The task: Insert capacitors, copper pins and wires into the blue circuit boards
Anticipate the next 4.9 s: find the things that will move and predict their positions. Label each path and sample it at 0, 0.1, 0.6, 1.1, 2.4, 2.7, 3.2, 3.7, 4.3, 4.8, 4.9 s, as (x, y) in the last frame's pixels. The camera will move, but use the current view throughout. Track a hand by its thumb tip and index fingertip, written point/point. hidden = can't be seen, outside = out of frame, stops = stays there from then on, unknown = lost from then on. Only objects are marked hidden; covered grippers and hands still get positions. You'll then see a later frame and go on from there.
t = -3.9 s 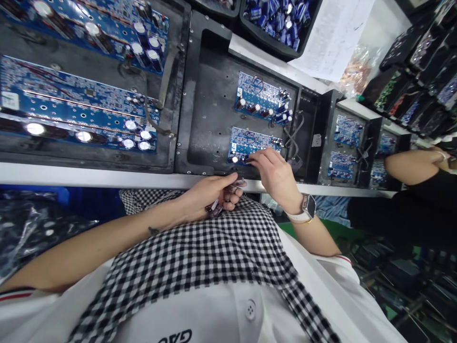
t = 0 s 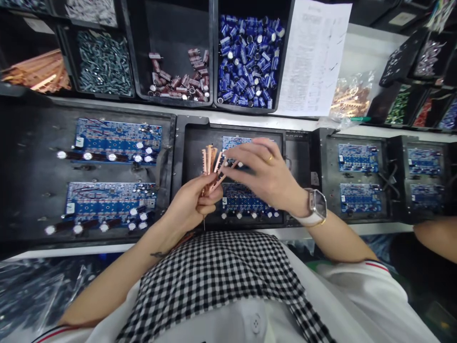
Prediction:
bunch of copper pin strips: (212, 167) (216, 174) (204, 169) (216, 179) (194, 184) (189, 174) (206, 183) (202, 184) outside (39, 239) (189, 226)
black tray with two blue circuit boards: (230, 172) (230, 172) (230, 172) (230, 172) (230, 172) (230, 172) (231, 174) (260, 182) (98, 176) (70, 164) (70, 164)
black tray with two blue circuit boards: (355, 177) (355, 177) (355, 177) (355, 177) (355, 177) (355, 177) (355, 177) (355, 177) (355, 177) (359, 192) (357, 188)
left hand: (224, 175)/(215, 187) (225, 180)/(222, 186) (220, 178)/(207, 185) (226, 189)/(215, 199) (215, 200)/(212, 204) (202, 191)/(186, 189) (188, 192)/(190, 190) (169, 198)/(177, 191) outside (39, 280)/(88, 231) (188, 249)/(191, 242)
right hand: (243, 172)/(227, 170) (247, 176)/(234, 177) (260, 159)/(249, 161) (252, 179)/(238, 176) (261, 206)/(248, 202) (245, 210)/(235, 209) (275, 198)/(275, 183) (320, 214)/(330, 181) (144, 213)/(165, 165) (310, 201)/(339, 194) (307, 206)/(327, 199)

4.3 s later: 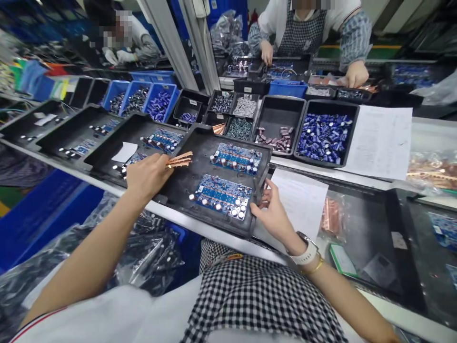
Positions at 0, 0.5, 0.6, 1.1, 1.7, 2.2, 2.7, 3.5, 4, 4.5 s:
bunch of copper pin strips: (179, 161) (236, 186) (288, 213) (327, 221) (312, 219) (286, 198) (303, 200) (287, 196) (290, 197) (299, 208)
black tray with two blue circuit boards: (214, 179) (207, 170) stops
black tray with two blue circuit boards: (437, 243) outside outside (311, 200) stops
left hand: (176, 166)/(168, 166) (242, 199)/(239, 195) (291, 224)/(281, 230) (340, 231)/(327, 234) (324, 217)/(320, 222) (297, 204)/(286, 209) (311, 204)/(301, 210) (295, 199)/(290, 203) (298, 206)/(294, 210) (302, 216)/(291, 216)
right hand: (250, 202)/(265, 179) (398, 257)/(448, 264) (393, 265)/(428, 271) (340, 239)/(333, 223) (344, 225)/(334, 220) (331, 189)/(320, 190) (325, 209)/(313, 207) (330, 195)/(317, 195) (335, 231)/(322, 227) (332, 233)/(320, 228)

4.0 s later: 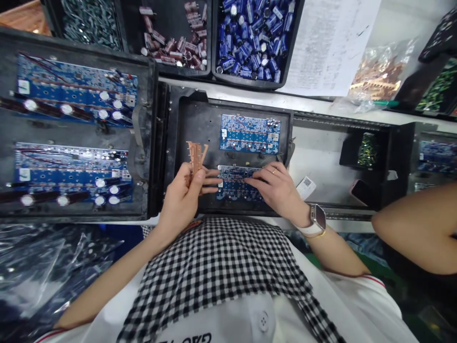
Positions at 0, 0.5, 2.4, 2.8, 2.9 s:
bunch of copper pin strips: (196, 159) (210, 171) hidden hidden hidden
left hand: (206, 170)/(207, 175) (213, 182)/(203, 185) unknown
right hand: (258, 184)/(246, 182) (258, 184)/(247, 182) (258, 189)/(244, 179) (262, 141)/(252, 129) (261, 145)/(249, 132)

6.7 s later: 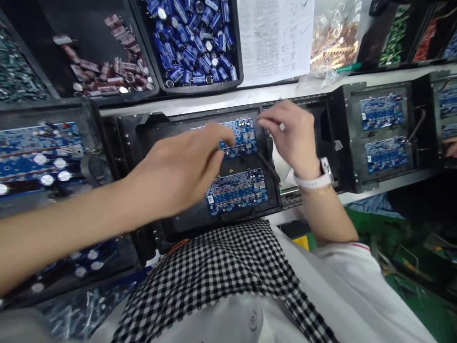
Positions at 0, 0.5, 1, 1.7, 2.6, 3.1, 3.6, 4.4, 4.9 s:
handful of blue capacitors: hidden hidden hidden hidden hidden hidden hidden (247, 216) (238, 205)
small dark capacitor: hidden hidden hidden (254, 170) (264, 171) (264, 173) (268, 177) hidden hidden
single blue capacitor: hidden hidden hidden hidden hidden hidden hidden (262, 135) (249, 136)
right hand: (258, 125)/(251, 128) (253, 120)/(250, 127) (254, 121)/(251, 129) (258, 178)/(249, 173) (270, 172)/(261, 174) (271, 174)/(261, 176) (271, 178)/(263, 175) (263, 140)/(255, 133) (250, 138)/(247, 137)

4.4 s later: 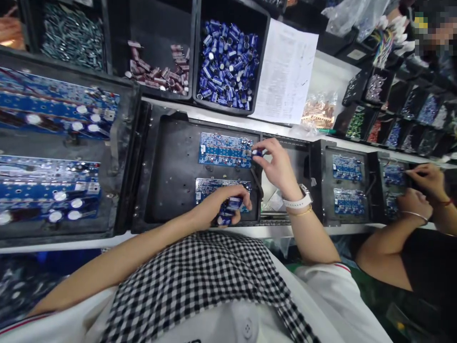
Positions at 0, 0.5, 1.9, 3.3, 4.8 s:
handful of blue capacitors: (230, 209) (225, 198) (228, 196) hidden (213, 210)
single blue capacitor: (258, 152) (247, 152) stops
left hand: (248, 191)/(247, 205) (239, 185)/(243, 181) (238, 174)/(242, 179) unknown
right hand: (257, 156)/(253, 148) (248, 153)/(245, 152) (246, 164)/(242, 160) (253, 153)/(256, 155) (255, 165)/(256, 165)

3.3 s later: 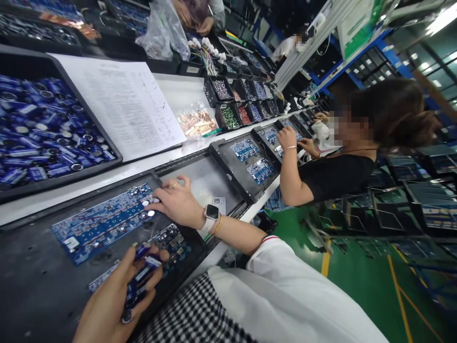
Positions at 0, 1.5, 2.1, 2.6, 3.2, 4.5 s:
handful of blue capacitors: hidden (132, 314) (145, 324) (169, 327) (166, 321) (177, 310)
right hand: (147, 210)/(158, 203) (165, 212)/(167, 210) (155, 278)/(144, 271) (180, 256)/(172, 258) (179, 278)/(165, 274) (196, 250)/(185, 247)

